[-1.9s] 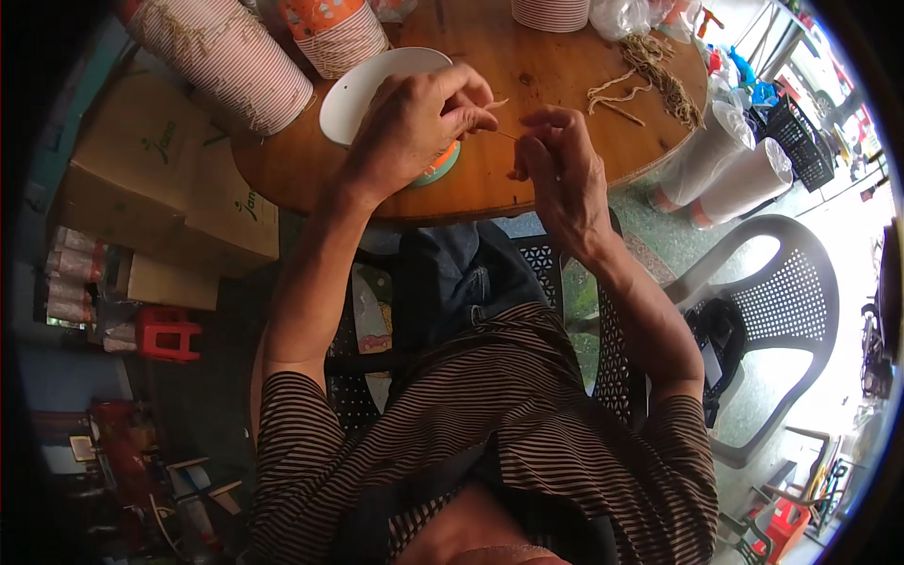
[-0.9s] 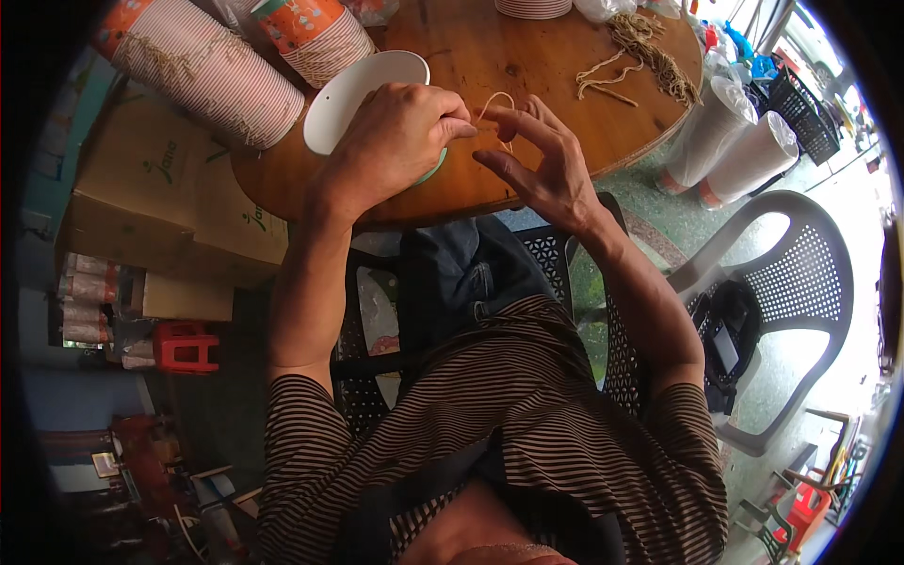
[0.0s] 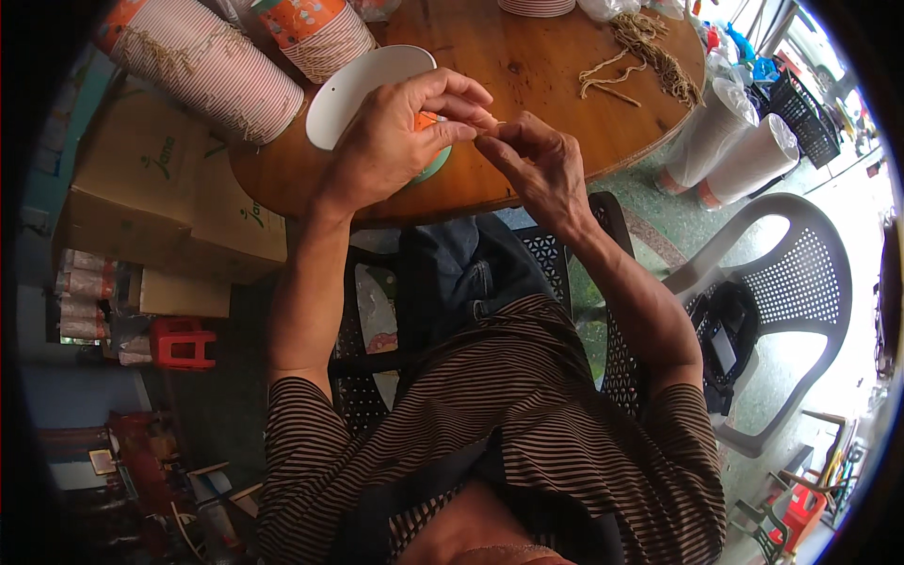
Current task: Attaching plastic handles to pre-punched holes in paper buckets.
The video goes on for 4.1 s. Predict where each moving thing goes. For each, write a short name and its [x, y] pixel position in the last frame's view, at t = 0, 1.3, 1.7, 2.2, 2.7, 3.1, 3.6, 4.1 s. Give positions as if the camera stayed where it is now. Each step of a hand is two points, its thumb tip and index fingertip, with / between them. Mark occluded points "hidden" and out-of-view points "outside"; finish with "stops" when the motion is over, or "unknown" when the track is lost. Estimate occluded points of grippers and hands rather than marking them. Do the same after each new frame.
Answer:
orange paper bucket: [364, 93] [385, 89] stops
tan string handle: [489, 129] [453, 138] [448, 136] [449, 139] [454, 142] [454, 143] [462, 145] [462, 142]
left hand: [474, 126]/[485, 103] [441, 130]/[436, 125] [437, 123]/[423, 115] [435, 133]/[434, 124] [440, 137]/[433, 137] [442, 133]/[434, 131] [452, 136]/[446, 134] [445, 136]/[444, 122]
right hand: [486, 144]/[491, 143] [459, 143]/[455, 139] [455, 146]/[456, 146] [458, 151]/[461, 144] [467, 145]/[467, 144] [476, 159]/[460, 148] [470, 151]/[463, 152] [478, 142]/[472, 153]

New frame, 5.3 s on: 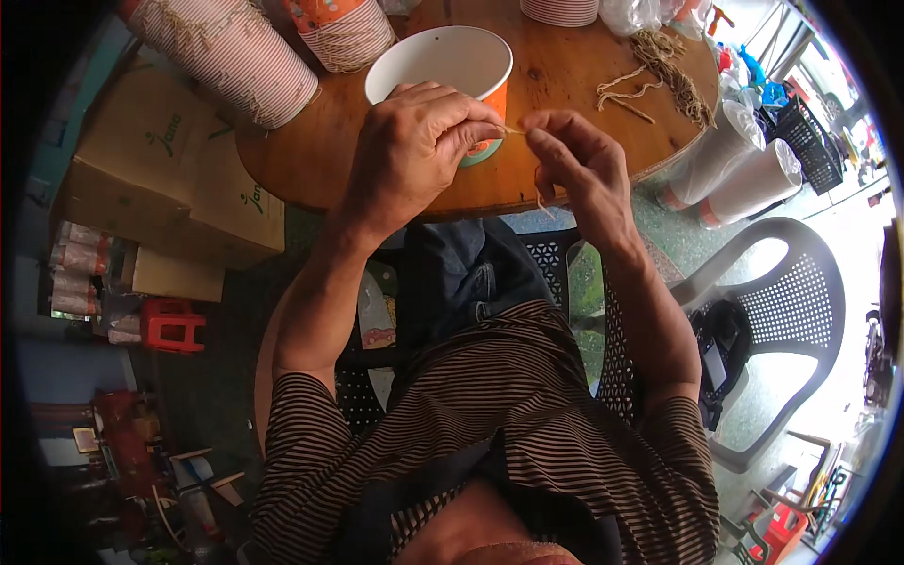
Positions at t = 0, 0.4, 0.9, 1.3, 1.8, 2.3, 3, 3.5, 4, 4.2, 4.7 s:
orange paper bucket: [446, 79] [453, 94] [444, 91] [434, 84] [435, 89] [419, 100] [432, 118] [405, 113] [429, 110] [428, 111] [436, 109]
tan string handle: [514, 131] [462, 134] [453, 203] [463, 181] [460, 179] [458, 175] [518, 120] [454, 48] [474, 48] [489, 49] [484, 108]
left hand: [496, 131]/[493, 120] [441, 108]/[448, 101] [439, 114]/[436, 90] [433, 115]/[438, 95] [419, 115]/[439, 99] [395, 123]/[415, 112] [343, 110]/[362, 107] [510, 133]/[504, 87] [412, 149]/[416, 140] [432, 151]/[428, 139] [459, 148]/[452, 134]
right hand: [536, 132]/[523, 133] [545, 226]/[544, 225] [486, 309]/[485, 303] [490, 272]/[487, 270] [499, 253]/[504, 252] [518, 247]/[520, 248] [723, 124]/[707, 84] outside outside [583, 52]/[574, 44] [500, 170]/[496, 173]

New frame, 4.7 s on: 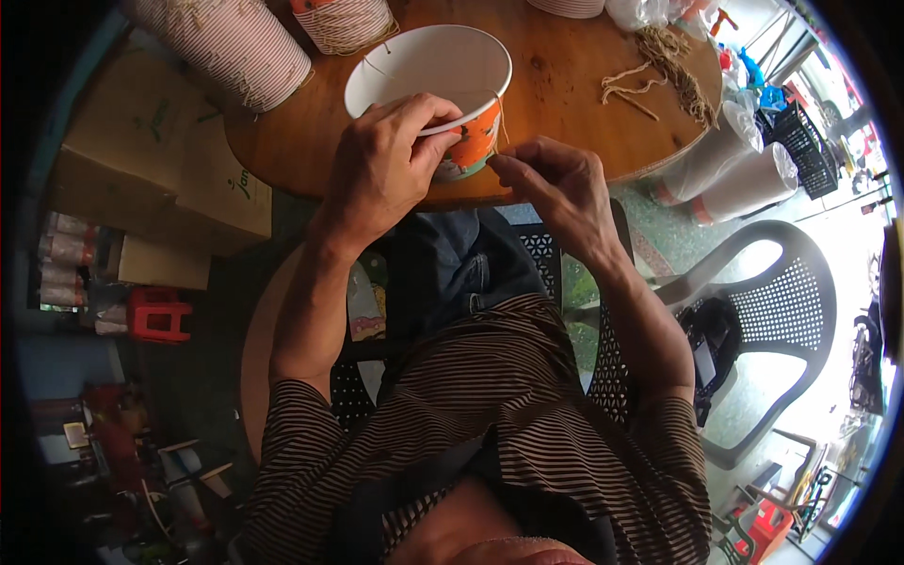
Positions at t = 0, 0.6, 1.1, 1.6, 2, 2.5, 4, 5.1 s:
orange paper bucket: [438, 93] [446, 97] [449, 98] [459, 101] [462, 100] [461, 99] [453, 103] [436, 101]
tan string handle: [489, 95] [486, 118] [492, 123] [486, 110] [507, 85] [498, 105] [486, 116] [481, 109]
left hand: [461, 135]/[454, 120] [463, 152]/[475, 117] [472, 156]/[491, 118] [464, 142]/[462, 107] [477, 152]/[488, 114] [480, 159]/[500, 117] [473, 174]/[497, 133] [463, 130]/[458, 132]
right hand: [503, 160]/[498, 163] [499, 168]/[495, 174] [495, 165]/[491, 171] [589, 109]/[569, 103] [511, 170]/[511, 159] [504, 170]/[492, 181] [493, 166]/[482, 176] [498, 171]/[491, 161]

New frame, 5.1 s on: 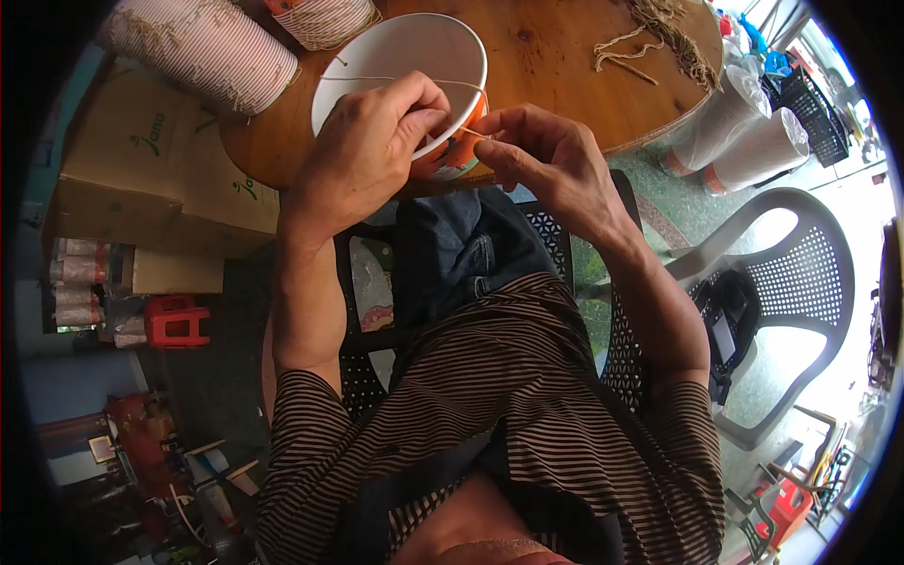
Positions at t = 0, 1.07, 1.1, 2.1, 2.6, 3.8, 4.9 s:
orange paper bucket: [412, 82] [385, 85] [383, 83] [353, 114] [337, 156] [418, 281] [414, 284]
tan string handle: [460, 85] [352, 77] [349, 79] [357, 100] [342, 135] [438, 229] [431, 238]
left hand: [443, 109]/[439, 112] [432, 117]/[425, 92] [442, 124]/[434, 100] [417, 146]/[399, 135] [404, 214]/[380, 199] [429, 240]/[431, 241] [421, 239]/[427, 242]
right hand: [483, 148]/[479, 137] [432, 126]/[432, 117] [432, 127]/[431, 118] [432, 160]/[426, 153] [433, 230]/[422, 211] [490, 239]/[497, 234] [451, 273]/[442, 245]

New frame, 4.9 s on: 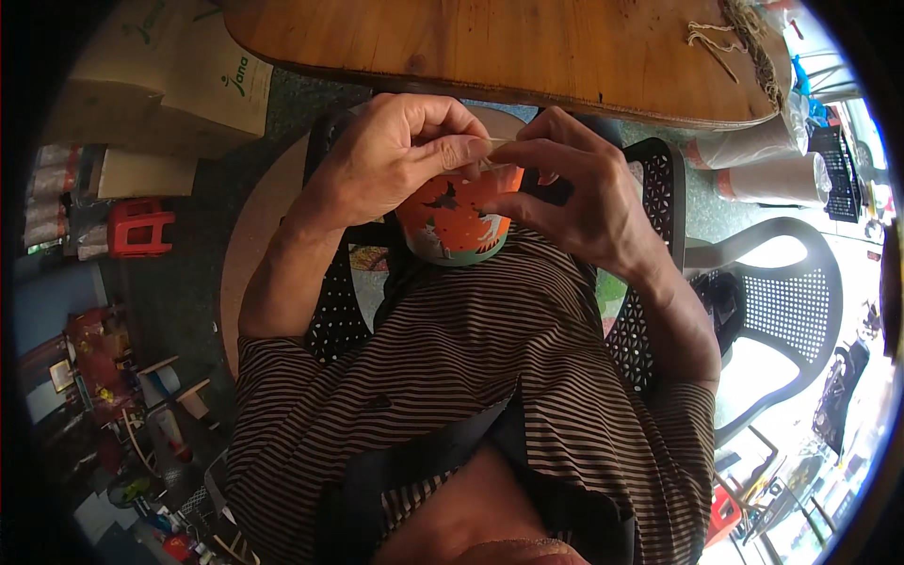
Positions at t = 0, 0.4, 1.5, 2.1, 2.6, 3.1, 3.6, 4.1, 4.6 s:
tan string handle: [494, 145] [499, 143] [497, 154] [495, 162] [487, 169] [491, 171] [497, 162] stops
left hand: [483, 143]/[484, 149] [484, 142]/[484, 147] [484, 157]/[496, 132] [490, 152]/[487, 150] [487, 155]/[481, 151] [490, 156]/[487, 149] [491, 154]/[488, 145] stops
right hand: [508, 195]/[505, 157] [507, 175]/[502, 161] [511, 174]/[501, 167] [506, 166]/[496, 154] [502, 177]/[503, 173] [512, 176]/[515, 174] [517, 164]/[514, 157] stops

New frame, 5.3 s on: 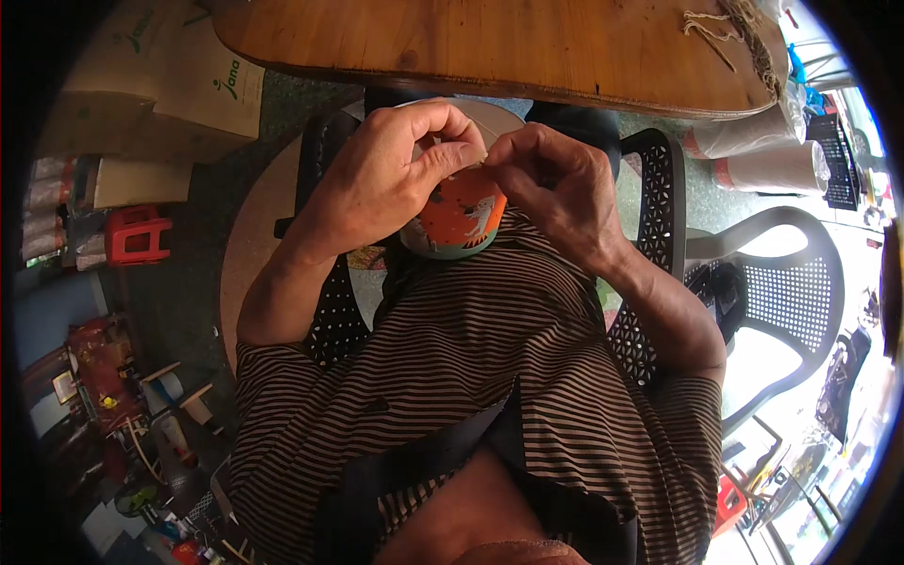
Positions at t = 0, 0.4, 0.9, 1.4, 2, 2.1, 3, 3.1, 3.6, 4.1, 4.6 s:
tan string handle: [480, 164] [474, 159] [469, 149] [477, 147] [486, 147] [481, 153] [490, 148] stops
left hand: [481, 150]/[470, 151] [479, 145]/[469, 153] [468, 133]/[457, 142] [475, 135]/[464, 141] [483, 137]/[475, 136] [483, 135]/[476, 128] [481, 155]/[483, 134] [477, 153]/[479, 132] [479, 145]/[482, 132] stops
right hand: [498, 171]/[497, 161] [499, 171]/[491, 157] [495, 163]/[483, 155] [495, 161]/[480, 148] [499, 152]/[486, 159] [499, 155]/[486, 159] [511, 146]/[495, 155] [512, 146]/[496, 155] [516, 140]/[500, 148] [504, 150]/[492, 146] [510, 143]/[489, 149]

